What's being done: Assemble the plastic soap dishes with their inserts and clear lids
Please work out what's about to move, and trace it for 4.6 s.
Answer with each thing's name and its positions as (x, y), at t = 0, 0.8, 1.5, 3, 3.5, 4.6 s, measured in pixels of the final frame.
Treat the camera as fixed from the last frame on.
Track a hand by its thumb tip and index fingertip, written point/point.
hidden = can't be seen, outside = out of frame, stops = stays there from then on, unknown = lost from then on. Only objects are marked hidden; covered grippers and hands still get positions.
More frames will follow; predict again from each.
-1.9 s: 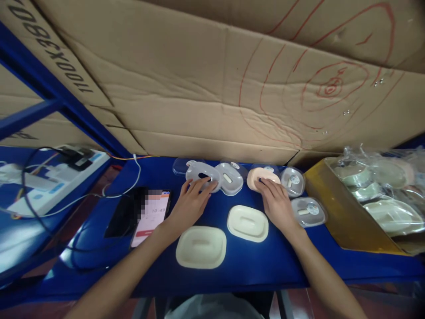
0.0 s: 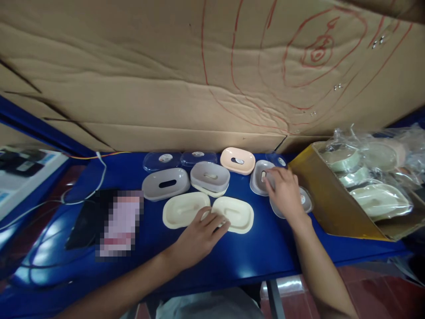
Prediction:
peach slotted soap dish insert: (238, 160) (238, 160) (238, 160) (235, 158) (253, 158) (239, 165)
grey slotted soap dish insert: (263, 177) (236, 171) (213, 178) stops
cream soap dish base: (233, 214) (232, 215) (231, 216) (224, 216) (224, 215) (210, 250)
clear lid with sticker: (299, 199) (299, 199) (250, 183) hidden (270, 177) (270, 177)
left hand: (220, 229)/(229, 223) (225, 230)/(231, 224) (224, 231)/(231, 224) (224, 236)/(236, 229) (226, 237)/(235, 228) (198, 271)/(203, 270)
right hand: (265, 179)/(266, 169) (253, 187)/(247, 173) (254, 184)/(250, 180) (238, 167)/(236, 160) (268, 162)/(260, 155) (219, 197)/(212, 185)

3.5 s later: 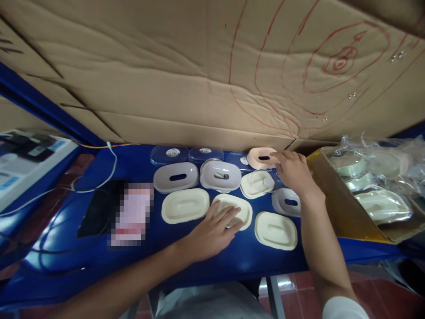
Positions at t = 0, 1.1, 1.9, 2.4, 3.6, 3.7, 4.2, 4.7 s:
grey slotted soap dish insert: (222, 175) (223, 175) (220, 240) (225, 241) (225, 244) (225, 244) (226, 243) (226, 233)
cream soap dish base: (232, 212) (219, 244) hidden hidden hidden hidden hidden hidden
clear lid with sticker: (276, 178) (276, 178) (276, 178) (269, 179) (226, 242) (226, 243) (228, 242) (227, 232)
left hand: (233, 233)/(243, 225) (207, 264)/(212, 263) (197, 261)/(208, 250) (213, 263)/(216, 245) (226, 265)/(223, 234) (221, 264)/(223, 240) (215, 268)/(223, 251) (223, 252)/(224, 236)
right hand: (277, 162)/(269, 156) (229, 193)/(222, 182) (230, 268)/(215, 258) (269, 193)/(266, 177) (240, 258)/(229, 241) (242, 257)/(229, 242) (246, 255)/(230, 251) (247, 245)/(232, 235)

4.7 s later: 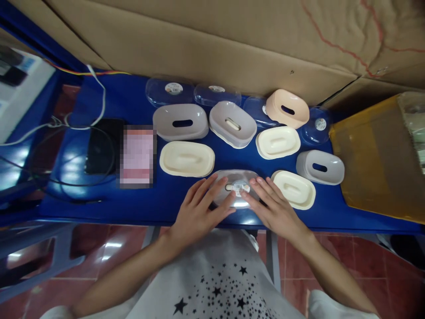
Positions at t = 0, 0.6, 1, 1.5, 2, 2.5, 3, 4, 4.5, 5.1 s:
grey slotted soap dish insert: (236, 190) (258, 163) stops
grey slotted soap dish insert: (320, 167) (320, 167) (320, 167) (321, 165) (256, 211) (234, 199) (233, 197) (234, 198) (233, 197) (221, 204)
cream soap dish base: (294, 190) (266, 204) (233, 196) (229, 200) (224, 196) hidden hidden hidden hidden hidden
clear lid with sticker: (316, 126) (316, 126) (316, 126) (316, 126) (316, 126) (316, 126) (316, 126) (320, 136) (312, 194) (224, 201)
clear lid with sticker: (237, 188) (259, 162) stops
left hand: (232, 205)/(235, 193) (253, 181)/(257, 164) (221, 219)/(226, 207) (216, 214)/(220, 208) (217, 222)/(219, 213) (211, 219)/(219, 212) (211, 213)/(219, 207) (213, 211)/(219, 206) (216, 214)/(219, 206) (216, 216)/(221, 200)
right hand: (256, 202)/(243, 193) (260, 221)/(248, 210) (306, 189)/(302, 173) (309, 176)/(313, 161) (259, 226)/(247, 214) (236, 220)/(222, 210) (241, 218)/(221, 211) (308, 141)/(326, 143) (297, 210)/(316, 196) (243, 219)/(233, 202)

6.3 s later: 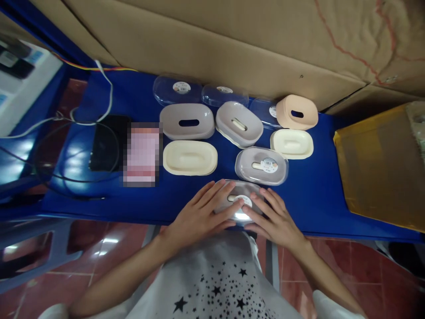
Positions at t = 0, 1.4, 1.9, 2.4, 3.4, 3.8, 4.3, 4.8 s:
peach slotted soap dish insert: (297, 113) (297, 113) (297, 113) (277, 155) (241, 199) (240, 198) (240, 197) (236, 196)
grey slotted soap dish insert: (262, 167) (257, 165) (287, 156) stops
grey slotted soap dish insert: (239, 202) (329, 175) stops
cream soap dish base: (292, 144) (269, 206) (233, 182) (238, 197) hidden hidden hidden hidden
clear lid with sticker: (265, 111) (265, 111) (265, 111) (265, 111) (265, 111) (265, 111) (281, 114) (237, 196)
clear lid with sticker: (240, 200) (333, 174) stops
clear lid with sticker: (264, 165) (259, 163) (291, 153) stops
left hand: (233, 220)/(243, 202) (253, 199)/(263, 180) (226, 211)/(232, 196) (219, 211)/(223, 209) (219, 212)/(224, 202) (216, 192)/(226, 183) (217, 211)/(227, 205) (223, 217)/(228, 195)
right hand: (253, 221)/(244, 210) (268, 228)/(256, 218) (305, 142)/(300, 127) (283, 179)/(269, 162) (243, 224)/(227, 214) (282, 138)/(278, 119) (279, 123)/(285, 103) (242, 216)/(238, 191)

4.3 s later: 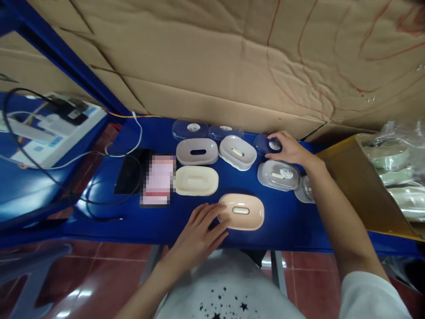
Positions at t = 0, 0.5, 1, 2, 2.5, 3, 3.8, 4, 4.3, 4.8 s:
grey slotted soap dish insert: (197, 152) (197, 152) (197, 152) (197, 152) (197, 152) (197, 152) (209, 179) (216, 206) (220, 209) (220, 207)
grey slotted soap dish insert: (238, 152) (238, 152) (238, 152) (238, 152) (245, 147) (266, 139) stops
peach slotted soap dish insert: (241, 212) (238, 211) (234, 212) (272, 183) stops
cream soap dish base: (197, 181) (197, 181) (197, 181) (206, 190) (212, 201) (223, 203) (212, 208) hidden hidden hidden
clear lid with sticker: (268, 144) (239, 210) (236, 212) (275, 182) stops
left hand: (222, 228)/(230, 221) (227, 233)/(232, 210) (224, 228)/(229, 210) (212, 212)/(222, 204) (206, 219)/(215, 212) (211, 223)/(222, 219) (198, 225)/(201, 215) (203, 223)/(207, 209) (205, 225)/(211, 215) (207, 224)/(212, 215)
right hand: (268, 150)/(270, 136) (244, 232)/(239, 208) (240, 231)/(232, 211) (269, 202)/(267, 183) (255, 158)/(252, 152) (267, 154)/(261, 141) (228, 197)/(211, 193) (240, 222)/(221, 220) (235, 227)/(223, 225) (227, 148)/(226, 130)

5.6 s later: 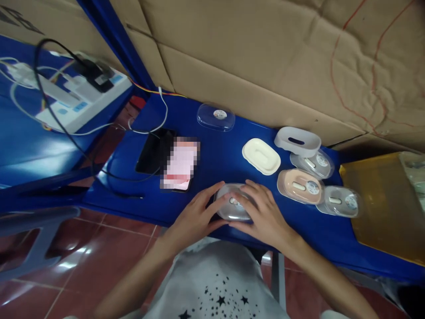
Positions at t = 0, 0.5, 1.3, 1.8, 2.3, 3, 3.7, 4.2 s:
grey slotted soap dish insert: (235, 204) (234, 204) (229, 151) stops
grey slotted soap dish insert: (297, 141) (297, 141) (297, 141) (296, 140) (250, 192) (248, 200) (245, 206) (245, 206)
cream soap dish base: (261, 157) (261, 157) (258, 181) (243, 208) hidden hidden hidden hidden
clear lid with sticker: (216, 117) (216, 117) (216, 117) (216, 117) (216, 117) (216, 117) (216, 117) (246, 126)
clear lid with sticker: (235, 201) (235, 202) (230, 148) stops
left hand: (226, 218)/(230, 195) (228, 222)/(228, 189) (228, 167)/(223, 140) (228, 226)/(239, 213) (235, 208)/(244, 194) (233, 213)/(242, 201) (232, 223)/(237, 213) (229, 224)/(232, 215)
right hand: (233, 222)/(232, 195) (231, 222)/(229, 198) (265, 211)/(249, 201) (298, 147)/(292, 141) (257, 212)/(243, 204) (254, 225)/(242, 214) (265, 172)/(250, 156) (256, 130)/(247, 131)

